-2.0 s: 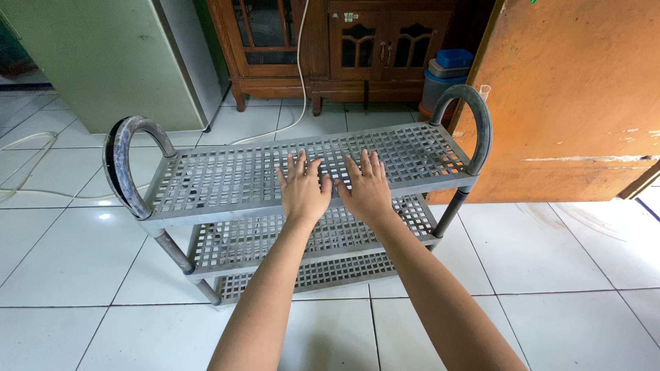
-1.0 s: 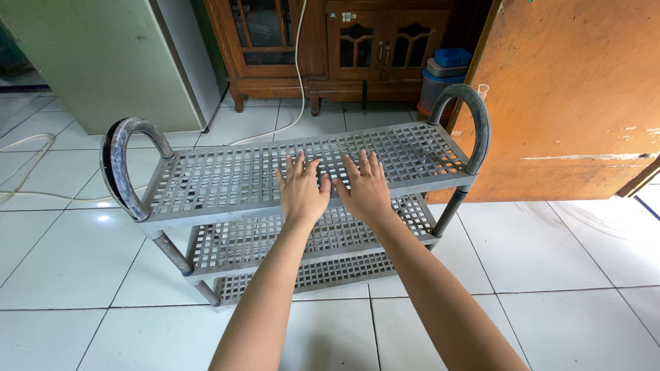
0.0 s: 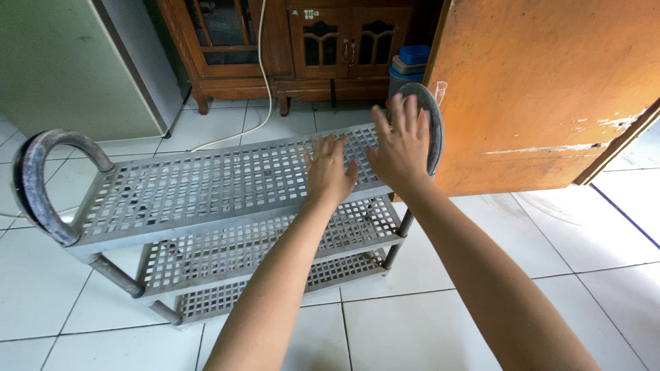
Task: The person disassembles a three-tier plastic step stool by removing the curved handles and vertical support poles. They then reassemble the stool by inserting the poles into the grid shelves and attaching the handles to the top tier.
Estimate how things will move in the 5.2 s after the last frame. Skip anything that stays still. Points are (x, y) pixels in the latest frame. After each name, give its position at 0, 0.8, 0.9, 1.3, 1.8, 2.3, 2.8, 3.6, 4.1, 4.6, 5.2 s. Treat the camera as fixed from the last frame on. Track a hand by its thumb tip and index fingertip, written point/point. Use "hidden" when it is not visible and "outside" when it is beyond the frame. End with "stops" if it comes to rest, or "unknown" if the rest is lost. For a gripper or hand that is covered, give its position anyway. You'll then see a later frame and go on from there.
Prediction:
dark gray curved handle: (426, 96) (418, 92) (417, 93) (418, 92) (420, 93) (415, 83) (503, 76) (482, 274) (483, 286) (468, 287) (468, 287)
left hand: (353, 160)/(343, 137) (398, 119)/(383, 98) (400, 115)/(384, 94) (393, 120)/(380, 118) (392, 116)/(386, 108) (391, 104)/(385, 95) (436, 115)/(434, 100) (446, 296)/(444, 285) (440, 309)/(436, 297) (387, 296)/(386, 283) (100, 250)/(63, 222)
right hand: (367, 150)/(378, 106) (418, 157)/(437, 152) (420, 157)/(438, 151) (420, 157)/(442, 157) (420, 155)/(440, 153) (419, 146)/(436, 136) (523, 141)/(531, 129) (514, 313)/(521, 310) (510, 326)/(517, 326) (517, 279)/(528, 271) (319, 177)/(318, 164)

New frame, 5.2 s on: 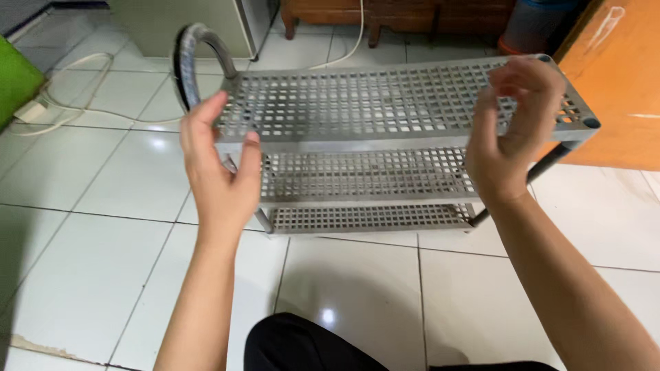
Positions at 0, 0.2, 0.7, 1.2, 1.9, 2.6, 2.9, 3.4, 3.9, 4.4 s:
worn, split gray curved handle: (187, 43) (187, 43) (201, 32) (200, 31) (193, 31) (187, 32) (181, 26) (176, 23) (201, 29) (193, 27)
left hand: (250, 137)/(224, 100) (188, 102)/(138, 61) (213, 123)/(198, 109) (209, 120)/(194, 104) (206, 122)/(193, 108) (217, 127)/(190, 105) (218, 129)/(190, 103) (210, 124)/(187, 106) (209, 120)/(191, 104) (204, 117)/(184, 101)
right hand: (493, 91)/(509, 71) (308, 46)/(303, 17) (229, 56)/(236, 30) (224, 48)/(238, 34) (219, 37)/(236, 28) (223, 48)/(240, 23) (195, 108)/(204, 103) (181, 109)/(197, 104) (227, 58)/(240, 41) (221, 49)/(236, 37)

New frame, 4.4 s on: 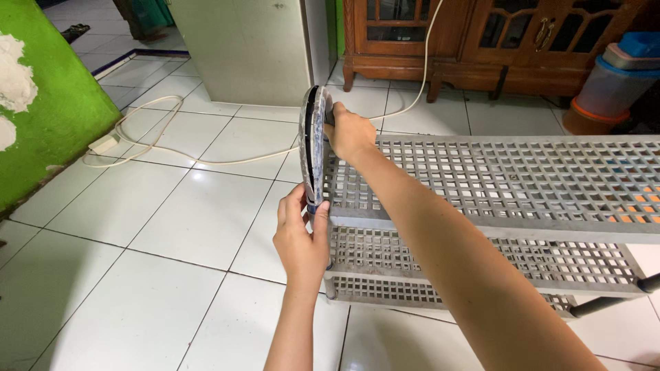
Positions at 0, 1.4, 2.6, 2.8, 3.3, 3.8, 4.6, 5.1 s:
worn, split gray curved handle: (315, 113) (297, 117) (316, 72) (369, 65) outside outside outside outside
left hand: (326, 202)/(308, 185) (325, 128)/(318, 116) (269, 144)/(289, 133) (337, 152)/(326, 130) outside outside outside outside
right hand: (324, 128)/(339, 118) (332, 143)/(332, 136) (350, 109)/(360, 106) (402, 111)/(415, 109) outside outside outside outside

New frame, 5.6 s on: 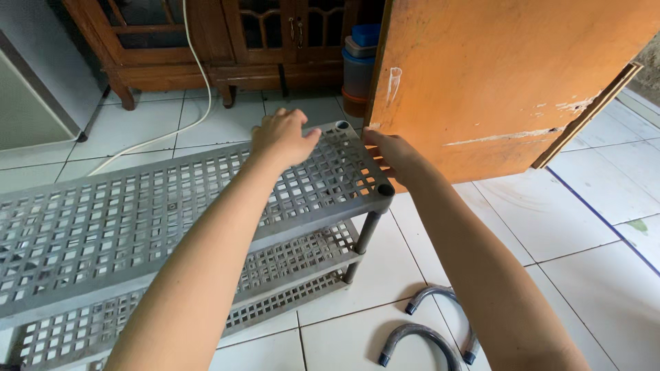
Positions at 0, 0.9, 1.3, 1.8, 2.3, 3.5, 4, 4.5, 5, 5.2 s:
gray plastic grid shelf: (165, 222) (172, 210) (185, 205) (187, 205) (191, 207) (198, 205) (196, 204) (187, 213) stops
left hand: (317, 132)/(301, 121) (305, 142)/(281, 138) (303, 141)/(279, 137) (301, 140)/(279, 136) (298, 136)/(273, 133) (348, 135)/(328, 137) (358, 122)/(333, 125) stops
right hand: (368, 131)/(360, 145) (357, 137)/(353, 146) (366, 134)/(355, 144) (340, 171)/(332, 171) (337, 171)/(329, 168) (331, 171)/(326, 163) (335, 173)/(330, 164) (336, 177)/(332, 166) (338, 186)/(335, 173) (338, 188)/(336, 174)

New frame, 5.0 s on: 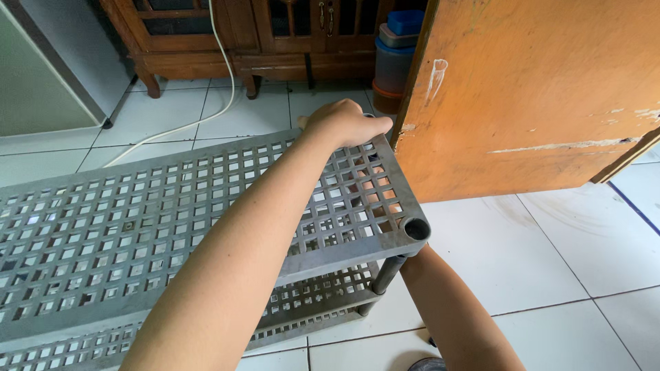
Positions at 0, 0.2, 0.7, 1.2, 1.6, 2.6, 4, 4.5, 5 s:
gray plastic grid shelf: (170, 237) (172, 238) (173, 238) (163, 241) (135, 243) (190, 227) (160, 243) (173, 242) (129, 252)
left hand: (386, 127)/(358, 133) (387, 129)/(359, 135) (389, 143)/(366, 149) (391, 146)/(359, 145) (376, 142)/(346, 119) outside outside outside outside
right hand: (361, 201)/(358, 184) (361, 203)/(359, 185) (361, 195)/(360, 175) (441, 225)/(437, 211) (473, 202)/(477, 179) outside outside outside outside

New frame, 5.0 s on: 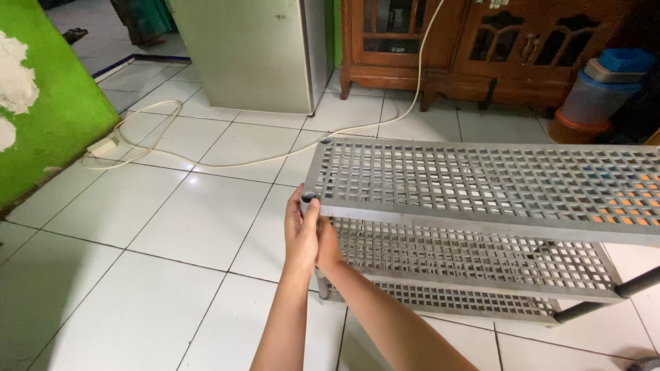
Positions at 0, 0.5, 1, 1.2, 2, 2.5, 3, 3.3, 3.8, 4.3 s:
gray plastic grid shelf: (490, 188) (487, 185) (476, 189) (476, 191) (472, 196) (480, 184) (486, 185) (486, 191) (473, 193) (479, 196)
left hand: (315, 200)/(305, 183) (314, 203)/(304, 183) (299, 187)/(298, 173) (327, 184)/(320, 166) (316, 187)/(316, 184) (320, 233)/(314, 215) (314, 230)/(308, 210) (314, 229)/(305, 209) (326, 250)/(304, 237) (426, 257)/(386, 232)
right hand: (303, 224)/(305, 220) (305, 240)/(324, 214) (309, 134)/(318, 124) (309, 147)/(321, 135) (314, 143)/(326, 148) (292, 197)/(284, 166) (324, 219)/(301, 201) (324, 229)/(297, 203) (421, 137)/(422, 120) (482, 153)/(491, 152)

